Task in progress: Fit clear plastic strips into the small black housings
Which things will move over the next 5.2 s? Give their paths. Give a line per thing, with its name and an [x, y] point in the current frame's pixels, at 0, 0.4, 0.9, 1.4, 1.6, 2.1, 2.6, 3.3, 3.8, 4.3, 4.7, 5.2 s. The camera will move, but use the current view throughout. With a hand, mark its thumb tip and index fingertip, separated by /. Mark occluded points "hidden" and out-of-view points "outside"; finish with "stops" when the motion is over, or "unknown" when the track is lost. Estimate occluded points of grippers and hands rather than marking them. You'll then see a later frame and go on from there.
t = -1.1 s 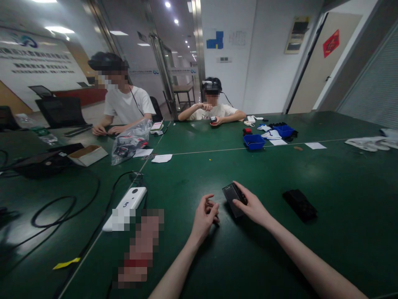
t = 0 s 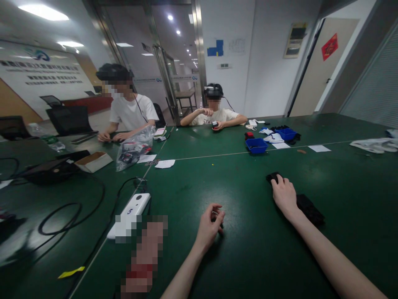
small black housing: [311, 211] [306, 206] [300, 201] [233, 225] [232, 228] stops
clear plastic strip: hidden hidden [302, 211] [302, 211] [302, 211] [302, 211] [293, 201] [237, 219] [233, 223] [232, 227] stops
left hand: [224, 211]/[222, 208] [224, 211]/[222, 208] [225, 211]/[223, 208] [224, 211]/[225, 206] [224, 212]/[225, 208] [225, 213]/[224, 210] [225, 213]/[224, 210] [228, 215]/[226, 209] [228, 214]/[226, 209] [228, 215]/[226, 210] [226, 214]/[225, 210] [230, 217]/[225, 209]
right hand: [276, 187]/[270, 183] [289, 195]/[296, 184] [294, 194]/[296, 184] [237, 207]/[231, 207] [236, 212]/[230, 210] [243, 212]/[239, 207] [291, 205]/[295, 198] [234, 210]/[233, 197] [232, 217]/[233, 201] [233, 220]/[229, 206] [234, 219]/[229, 207] [233, 220]/[230, 204]

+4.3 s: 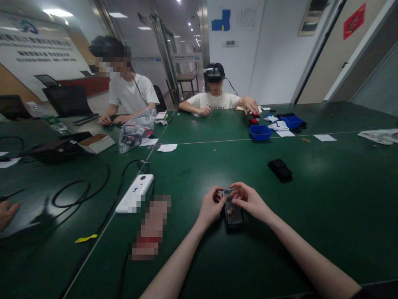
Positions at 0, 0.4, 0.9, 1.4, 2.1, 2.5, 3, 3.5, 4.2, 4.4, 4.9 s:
small black housing: [280, 169] [280, 169] [280, 169] [280, 169] [280, 169] [280, 169] [280, 169] [280, 169] [276, 167] [278, 162] [228, 198]
small black housing: [233, 211] [233, 209] [233, 210] [233, 209] [231, 207] [239, 200] [298, 191] [300, 187] [307, 194] stops
left hand: [228, 197]/[226, 193] [226, 196]/[225, 193] [229, 199]/[225, 192] [229, 199]/[224, 192] [228, 197]/[222, 191] [229, 197]/[222, 189] [229, 197]/[224, 192] [230, 198]/[225, 193] [229, 199]/[226, 193] [229, 199]/[225, 193] [218, 188]/[220, 186]
right hand: [232, 201]/[230, 189] [233, 201]/[229, 190] [232, 202]/[230, 187] [232, 201]/[229, 191] [231, 202]/[228, 192] [236, 198]/[234, 179] [296, 199]/[287, 183] [297, 197]/[290, 185] [278, 171]/[284, 161] [277, 166]/[285, 156] [234, 194]/[225, 193]

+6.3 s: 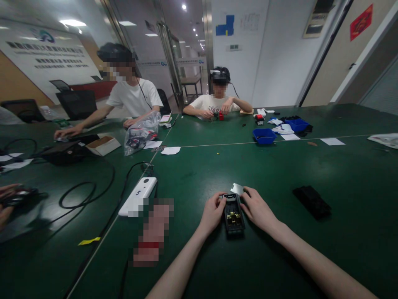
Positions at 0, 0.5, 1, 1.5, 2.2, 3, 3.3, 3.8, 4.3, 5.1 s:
small black housing: [233, 215] [233, 215] [232, 215] [233, 216] [234, 215] [233, 212] [231, 206] [256, 180] [277, 172] [284, 174]
small black housing: [312, 201] [312, 201] [312, 201] [312, 201] [312, 201] [312, 201] [312, 201] [312, 201] [312, 201] [305, 194]
clear plastic strip: [238, 190] [244, 197] [241, 197] [233, 212] [234, 214] [233, 211] [229, 207] [251, 180] hidden hidden
left hand: [227, 198]/[229, 196] [227, 198]/[229, 196] [227, 198]/[229, 196] [227, 198]/[229, 196] [226, 198]/[229, 196] [230, 202]/[227, 195] [228, 199]/[224, 191] [227, 199]/[223, 188] [228, 200]/[228, 196] [229, 202]/[229, 197]
right hand: [242, 202]/[240, 197] [247, 198]/[242, 189] [242, 199]/[242, 175] [233, 211]/[235, 190] [236, 212]/[232, 194] [234, 209]/[230, 196] [233, 210]/[230, 189] [256, 185]/[256, 169] [283, 180]/[274, 171] [296, 188]/[307, 177]

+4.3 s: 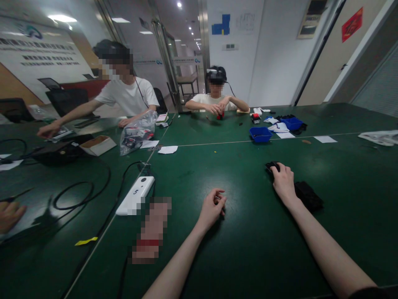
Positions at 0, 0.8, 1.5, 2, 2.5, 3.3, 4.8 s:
small black housing: [309, 196] [300, 188] [293, 182] [230, 207] [231, 210] stops
clear plastic strip: hidden hidden hidden [299, 194] [299, 194] [289, 186] [232, 206]
right hand: [278, 177]/[270, 168] [290, 184]/[301, 173] [284, 178]/[292, 168] [235, 193]/[228, 193] [235, 202]/[230, 195] [283, 186]/[291, 186] [231, 201]/[230, 189]

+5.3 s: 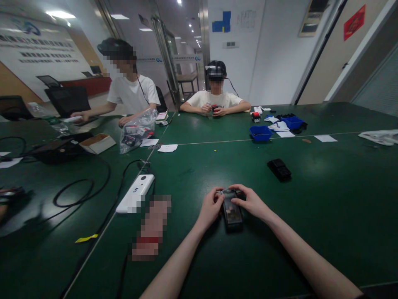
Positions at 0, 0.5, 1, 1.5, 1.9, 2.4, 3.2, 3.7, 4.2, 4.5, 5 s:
small black housing: [279, 169] [279, 169] [279, 169] [279, 169] [279, 169] [279, 169] [279, 169] [275, 167] [239, 184] [226, 201] [228, 205]
small black housing: [232, 210] [232, 210] [231, 208] [230, 203] [259, 184] [295, 186] [295, 184] [305, 193] stops
clear plastic strip: [232, 208] [232, 208] [231, 206] [228, 202] [254, 184] hidden hidden hidden hidden hidden hidden
left hand: [225, 195]/[225, 192] [229, 200]/[227, 192] [228, 199]/[225, 191] [228, 199]/[222, 189] [228, 199]/[223, 188] [229, 200]/[226, 192] [229, 200]/[226, 193] [229, 200]/[226, 193] [224, 194]/[222, 185] [217, 189]/[220, 187] [221, 191]/[223, 189]
right hand: [232, 200]/[227, 189] [232, 201]/[228, 189] [231, 199]/[227, 192] [230, 203]/[228, 181] [259, 188]/[258, 169] [296, 194]/[289, 179] [288, 186]/[289, 175] [278, 171]/[283, 162] [242, 187]/[240, 176] [231, 200]/[223, 192] [254, 179]/[252, 173]

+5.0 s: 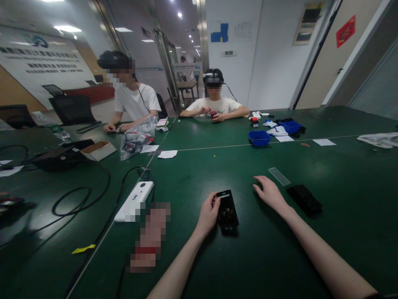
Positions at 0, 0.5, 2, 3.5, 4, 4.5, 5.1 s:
clear plastic strip: [279, 176] [263, 177] [244, 198] [229, 210] stops
left hand: [221, 198]/[223, 196] [222, 199]/[224, 197] [224, 201]/[223, 196] [225, 202]/[224, 196] [225, 203]/[224, 195] [232, 210]/[225, 193] [231, 208]/[226, 193]
right hand: [254, 185]/[252, 178] [256, 186]/[258, 179] [246, 192]/[240, 182] [235, 201]/[230, 193] [231, 208]/[228, 194] stops

